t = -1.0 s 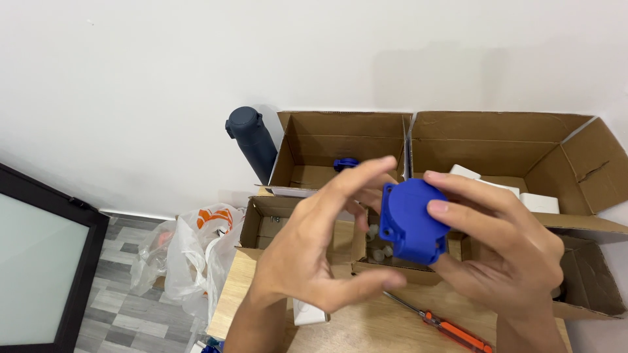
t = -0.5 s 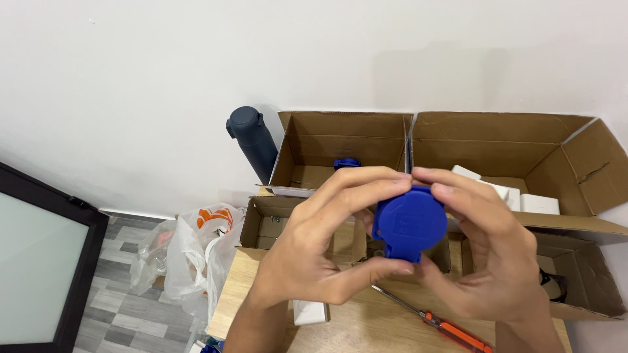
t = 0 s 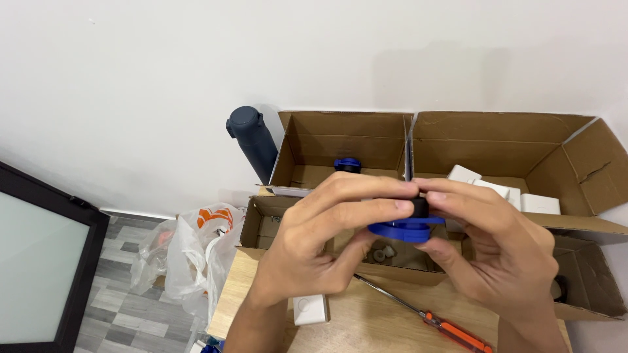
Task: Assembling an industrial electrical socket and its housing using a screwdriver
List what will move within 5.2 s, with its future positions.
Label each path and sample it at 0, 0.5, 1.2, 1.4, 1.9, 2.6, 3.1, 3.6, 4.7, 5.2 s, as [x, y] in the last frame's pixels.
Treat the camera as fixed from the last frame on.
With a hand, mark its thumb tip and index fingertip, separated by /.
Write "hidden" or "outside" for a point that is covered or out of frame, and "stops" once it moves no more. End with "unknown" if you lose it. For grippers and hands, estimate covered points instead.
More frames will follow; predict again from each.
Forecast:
blue and black industrial socket: [406, 220] [408, 204] [357, 160] [375, 184] stops
white plastic socket housing: [310, 309] [310, 309] [302, 305] [303, 310] [408, 223] [415, 188] [416, 214] [417, 223] [415, 197] [409, 202]
left hand: [377, 215]/[405, 207] [412, 265]/[395, 171] [362, 174]/[362, 141] [364, 165]/[362, 142] [342, 172]/[369, 150] [420, 226]/[391, 160] [406, 252]/[391, 154] [398, 264]/[410, 207] [406, 240]/[400, 183] [395, 241]/[392, 175]
right hand: [420, 241]/[435, 200] [442, 226]/[437, 227] [324, 352]/[299, 307] [325, 330]/[298, 307] [402, 255]/[411, 187] [424, 249]/[449, 141] [411, 246]/[434, 200] [444, 255]/[429, 163] [437, 229]/[449, 157] [424, 259]/[446, 179]

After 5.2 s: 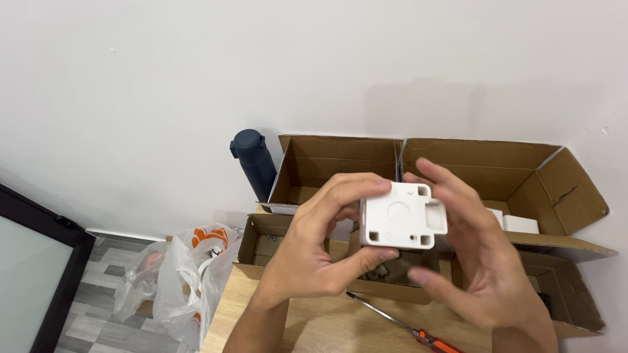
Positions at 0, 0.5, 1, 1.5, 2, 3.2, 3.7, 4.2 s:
white plastic socket housing: [401, 216] [416, 204] [404, 206] [414, 211] [397, 214] [494, 205] hidden hidden
left hand: [390, 249]/[386, 190] [398, 258]/[384, 171] [401, 240]/[405, 204] [394, 253]/[387, 187] [377, 228]/[394, 236] [297, 224]/[311, 224] [442, 275]/[412, 192] [345, 194]/[313, 167]
right hand: [416, 268]/[432, 194] [412, 244]/[455, 183] [396, 268]/[436, 175] [409, 246]/[447, 208] [412, 237]/[410, 179] [492, 195]/[509, 149] [446, 301]/[454, 154] outside

